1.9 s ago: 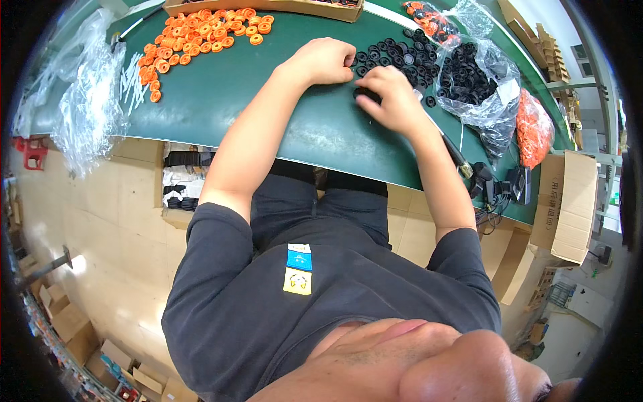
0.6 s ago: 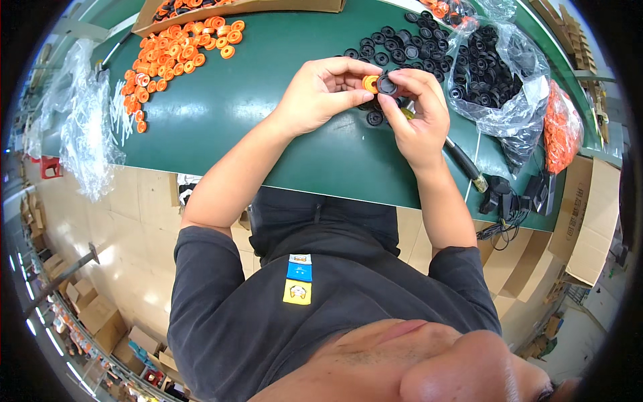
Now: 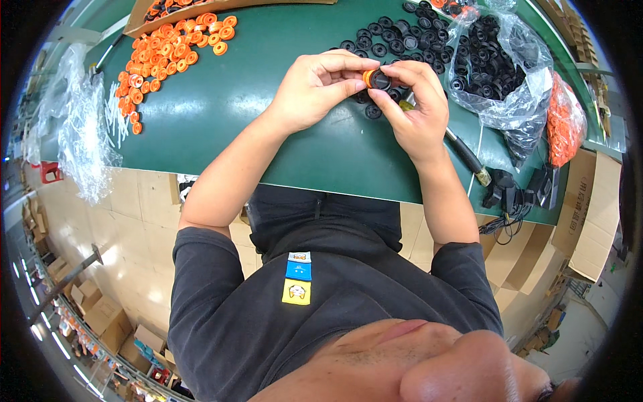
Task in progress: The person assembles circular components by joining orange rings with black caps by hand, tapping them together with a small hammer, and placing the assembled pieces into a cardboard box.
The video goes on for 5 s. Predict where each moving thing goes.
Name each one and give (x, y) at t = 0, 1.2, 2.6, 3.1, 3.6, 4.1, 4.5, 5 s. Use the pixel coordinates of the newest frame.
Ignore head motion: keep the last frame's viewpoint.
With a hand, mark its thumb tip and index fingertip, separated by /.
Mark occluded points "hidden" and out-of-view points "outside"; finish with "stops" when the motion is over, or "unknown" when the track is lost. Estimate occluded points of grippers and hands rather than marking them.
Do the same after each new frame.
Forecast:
small hammer with yellow tip: (453, 139) (453, 139) (453, 139) (453, 139) (453, 139) (452, 134) (456, 133) (424, 149)
orange ring: (370, 78) (368, 80) (371, 73) (371, 73) (368, 100) (380, 118) stops
black cap: (381, 79) (374, 82) (371, 77) (371, 76) (368, 100) (381, 117) stops
left hand: (361, 84)/(377, 67) (360, 84)/(369, 66) (364, 78)/(365, 60) (362, 77)/(356, 63) (365, 101)/(372, 95) (378, 117)/(380, 110) (375, 85)/(378, 83) (372, 87)/(375, 83)
right hand: (371, 92)/(383, 69) (367, 94)/(378, 71) (373, 80)/(378, 61) (370, 82)/(371, 71) (403, 66)/(407, 53) (439, 120)/(448, 105) (443, 129)/(447, 118) (425, 149)/(411, 118)

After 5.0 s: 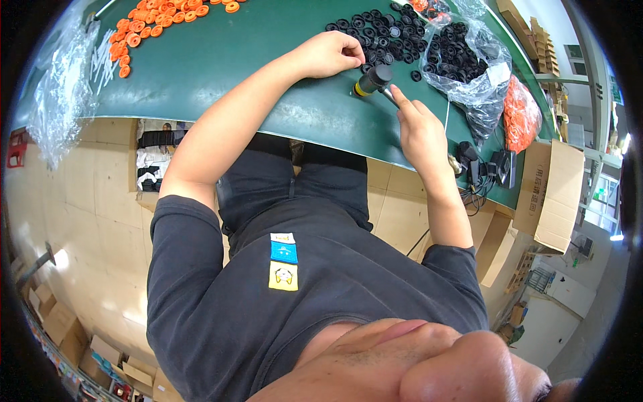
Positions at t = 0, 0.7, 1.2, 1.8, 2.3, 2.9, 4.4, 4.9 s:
small hammer with yellow tip: (405, 110) (397, 113) (414, 116) (415, 118) (420, 99) stops
orange ring: (361, 90) (361, 90) (361, 90) (356, 77) (348, 55) hidden hidden hidden
black cap: (362, 89) (362, 89) (362, 89) (358, 76) (348, 56) hidden hidden hidden
left hand: (357, 63)/(359, 62) (357, 62)/(358, 61) (356, 65)/(360, 62) (356, 85)/(355, 73) (351, 61)/(352, 51) outside outside outside
right hand: (401, 116)/(392, 88) (394, 120)/(383, 93) (408, 120)/(405, 92) (409, 117)/(405, 98) (391, 62)/(398, 58) (351, 74)/(349, 55) (350, 76)/(349, 53) (355, 75)/(357, 51)

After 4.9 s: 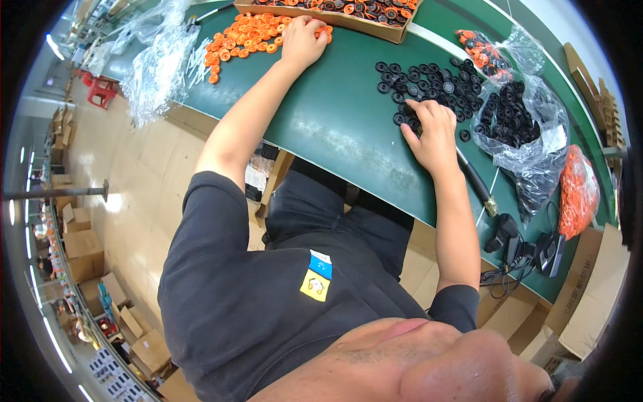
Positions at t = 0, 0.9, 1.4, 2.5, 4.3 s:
handful of orange rings: (309, 32) (333, 51) (333, 47) (344, 60) (344, 60)
left hand: (326, 32)/(323, 21) (383, 70)/(394, 59) (370, 71)/(380, 66) (403, 106)/(414, 94) (405, 98)/(412, 94)
right hand: (407, 127)/(410, 103) (390, 109)/(381, 91) (398, 115)/(400, 108) (413, 110)/(420, 91) (408, 106)/(417, 94)

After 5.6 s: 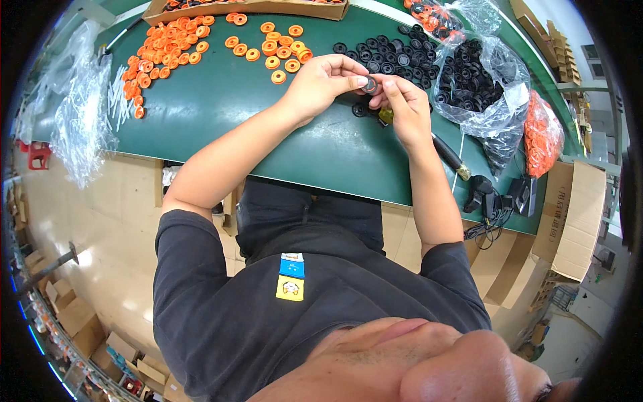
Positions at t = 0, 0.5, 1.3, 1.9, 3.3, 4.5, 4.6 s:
small hammer with yellow tip: (433, 138) (433, 138) (432, 133) (434, 145) (426, 160) (418, 161) (405, 163)
orange ring: (368, 85) (371, 80) (359, 136) stops
black cap: (369, 84) (371, 84) (360, 135) stops
left hand: (363, 81)/(366, 74) (365, 86)/(369, 76) (363, 133)/(366, 127) (352, 76)/(352, 73) (348, 80)/(350, 78) unknown
right hand: (385, 78)/(369, 77) (372, 82)/(371, 79) (425, 124)/(432, 117) (424, 142)/(426, 126) (421, 157)/(419, 133) (408, 160)/(406, 135) (400, 164)/(393, 141)

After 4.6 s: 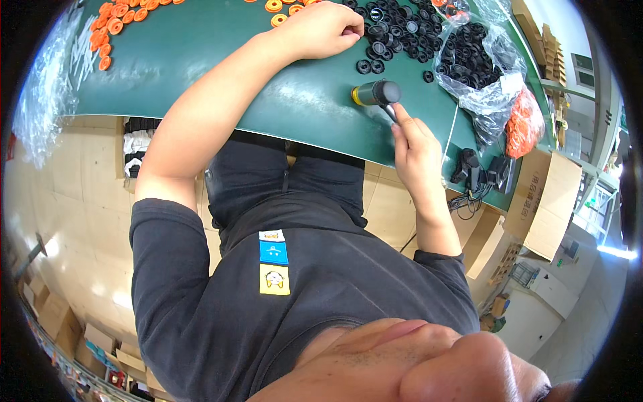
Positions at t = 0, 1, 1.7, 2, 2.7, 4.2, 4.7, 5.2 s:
small hammer with yellow tip: (404, 129) (429, 116) (443, 129) stops
orange ring: (361, 93) (371, 85) (358, 21) hidden hidden hidden hidden hidden
black cap: (363, 92) (371, 86) (357, 23) hidden hidden hidden hidden hidden
orange ring: hidden hidden hidden hidden (357, 15) (377, 58) stops
right hand: (398, 129)/(396, 104) (422, 109)/(429, 89) (366, 75)/(364, 64) (365, 76)/(365, 61) (371, 70)/(372, 60) (382, 69)/(397, 50) stops

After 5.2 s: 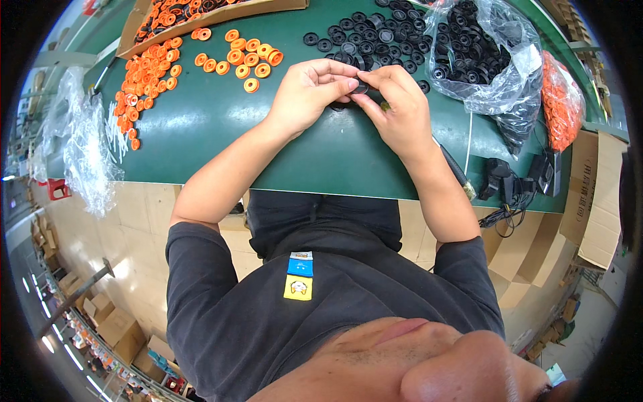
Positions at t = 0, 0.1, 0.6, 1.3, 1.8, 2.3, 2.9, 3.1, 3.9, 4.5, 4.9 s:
small hammer with yellow tip: (441, 149) (441, 149) (441, 149) (441, 149) (441, 149) (426, 146) (393, 153) (397, 149) (400, 155) (436, 124) (441, 124)
orange ring: (359, 85) (358, 84) (362, 77) (364, 78) (357, 114) (360, 112) (360, 112) (360, 112) (360, 112) (345, 79) (319, 46)
black cap: (361, 86) (360, 85) (362, 82) (364, 81) (358, 113) (361, 110) (361, 110) (361, 110) (361, 110) (345, 78) (319, 47)
left hand: (352, 83)/(357, 74) (352, 81)/(356, 73) (356, 88)/(358, 69) (358, 82)/(355, 72) (354, 109)/(357, 99) (343, 96)/(351, 83) (343, 81)/(349, 68) (343, 79)/(348, 67) (341, 80)/(348, 67) (347, 87)/(351, 72) (324, 54)/(324, 38)
right hand: (357, 97)/(362, 75) (357, 96)/(362, 74) (362, 91)/(362, 74) (366, 85)/(362, 74) (411, 64)/(411, 61) (427, 141)/(426, 128) (405, 147)/(402, 119) (403, 149)/(399, 120) (408, 155)/(406, 126) (432, 122)/(430, 100) (358, 87)/(355, 67)

